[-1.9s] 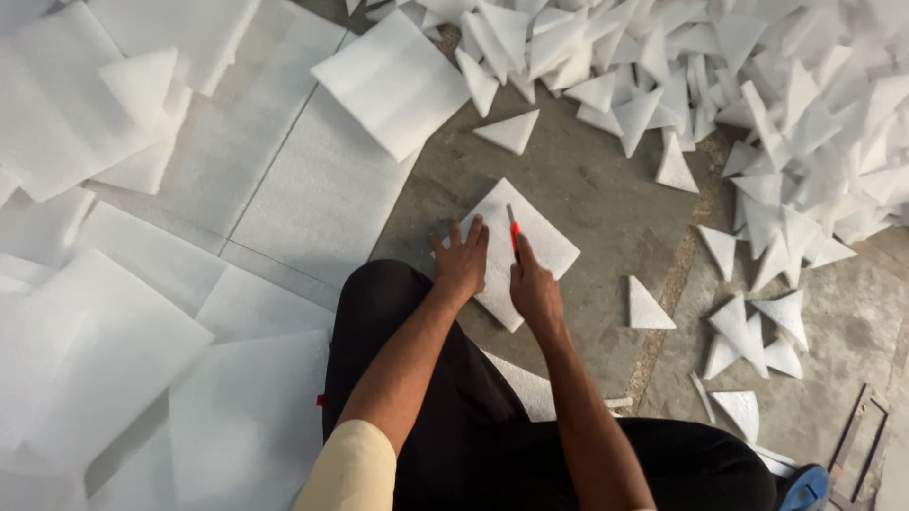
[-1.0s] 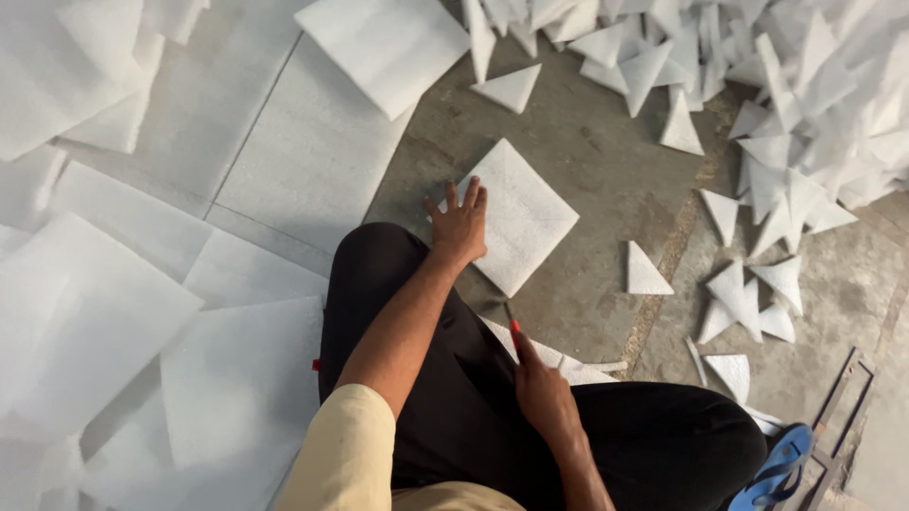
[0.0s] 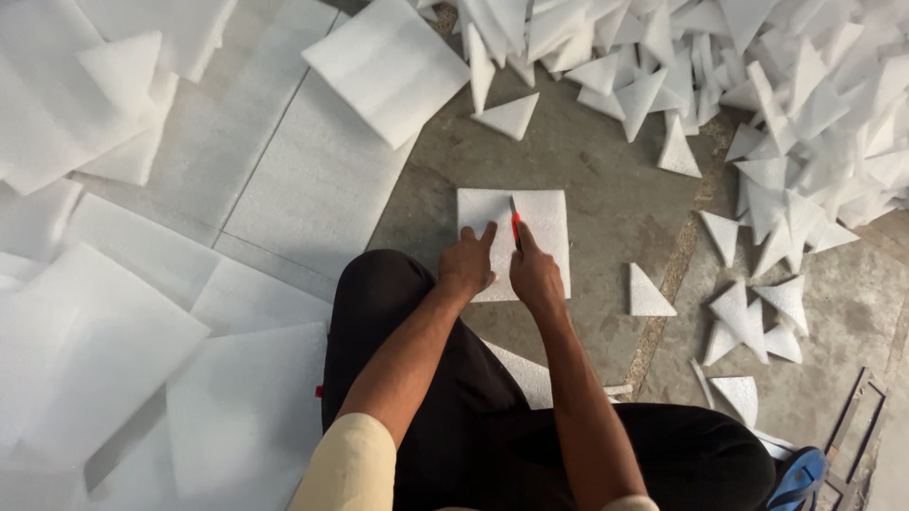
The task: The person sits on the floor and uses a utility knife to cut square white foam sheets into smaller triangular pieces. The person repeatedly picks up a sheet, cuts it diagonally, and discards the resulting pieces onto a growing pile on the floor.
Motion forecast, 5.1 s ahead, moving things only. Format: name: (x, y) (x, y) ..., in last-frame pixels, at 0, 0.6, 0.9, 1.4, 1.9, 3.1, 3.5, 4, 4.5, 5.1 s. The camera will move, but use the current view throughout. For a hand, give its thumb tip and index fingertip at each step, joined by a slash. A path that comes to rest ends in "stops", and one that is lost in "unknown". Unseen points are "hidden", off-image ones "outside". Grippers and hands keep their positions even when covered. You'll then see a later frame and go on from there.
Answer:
red utility knife: (516, 224) (527, 337) (525, 263) (517, 220) (529, 348) (546, 276) (567, 287) (538, 306) (556, 319) (594, 297)
white foam square: (513, 244) (515, 243) (512, 249) (510, 250) (512, 242) (518, 282) (530, 279) (513, 289) (521, 330) (502, 270)
left hand: (494, 279)/(490, 222) (483, 267)/(484, 253) (485, 270)/(498, 224) (494, 285)/(494, 225) (491, 275)/(497, 223) (518, 280)/(518, 259) (523, 291)/(520, 264) (505, 267)/(507, 253) (525, 306)/(523, 294) (513, 277)/(502, 249)
right hand: (518, 256)/(523, 226) (530, 374)/(537, 335) (527, 297)/(536, 264) (518, 247)/(524, 216) (532, 378)/(545, 347) (529, 298)/(524, 291) (545, 303)/(543, 292) (524, 325)/(535, 311) (540, 337)/(557, 312) (559, 311)/(571, 305)

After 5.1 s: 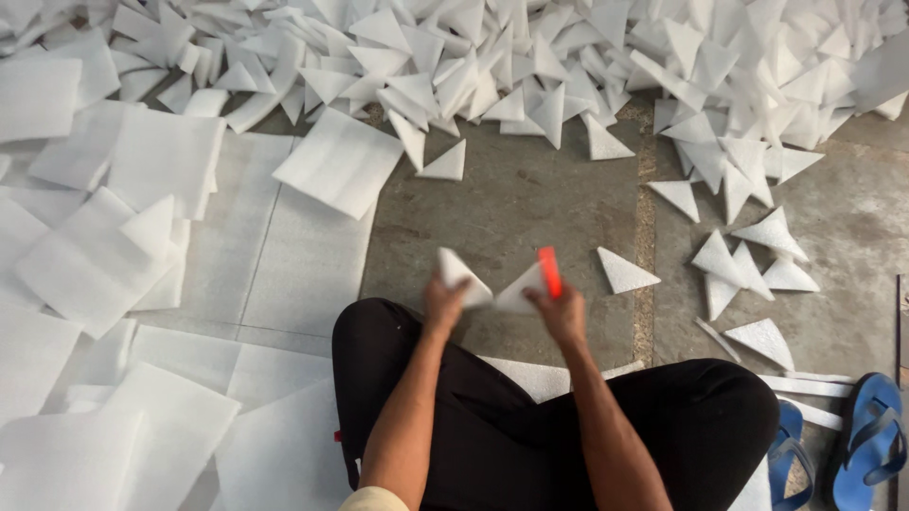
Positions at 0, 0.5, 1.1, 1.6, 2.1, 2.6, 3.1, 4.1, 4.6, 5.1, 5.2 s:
red utility knife: (550, 273) (537, 262) (569, 255) (547, 267) (547, 267) (568, 264) (556, 265) (478, 236) (460, 211) (501, 290) (523, 330)
white foam square: (463, 280) (514, 313) hidden hidden hidden hidden hidden hidden hidden hidden hidden
white foam square: (338, 162) (338, 162) (338, 162) (345, 158) (326, 129) (427, 163) (462, 245) (481, 256) stops
left hand: (472, 281)/(460, 264) (518, 331)/(515, 284) outside (342, 179)/(300, 199) (345, 173)/(319, 172) (431, 162)/(437, 163) (468, 265)/(460, 262) (469, 292)/(454, 238) (473, 292)/(456, 239) (473, 290)/(458, 240) (475, 298)/(460, 247)
right hand: (523, 295)/(537, 289) (544, 279)/(534, 281) (562, 264)/(551, 269) (534, 275)/(534, 285) (535, 279)/(537, 277) (556, 276)/(557, 271) (544, 277)/(551, 267) (490, 268)/(484, 234) (470, 236)/(464, 207) (517, 313)/(506, 285) (540, 357)/(528, 324)

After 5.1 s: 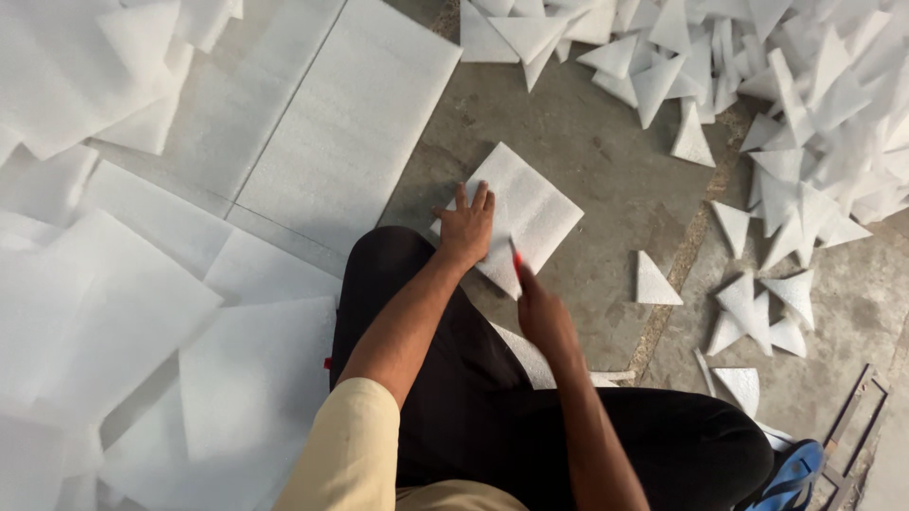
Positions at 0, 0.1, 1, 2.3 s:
red utility knife: (517, 263) (523, 312) (520, 166) (524, 197)
left hand: (482, 245)/(490, 186) (481, 254)/(487, 193) (488, 254)/(492, 191) (498, 259)/(495, 196)
right hand: (524, 293)/(524, 259) (531, 346)/(530, 308) (520, 197)/(528, 164) (523, 230)/(532, 197)

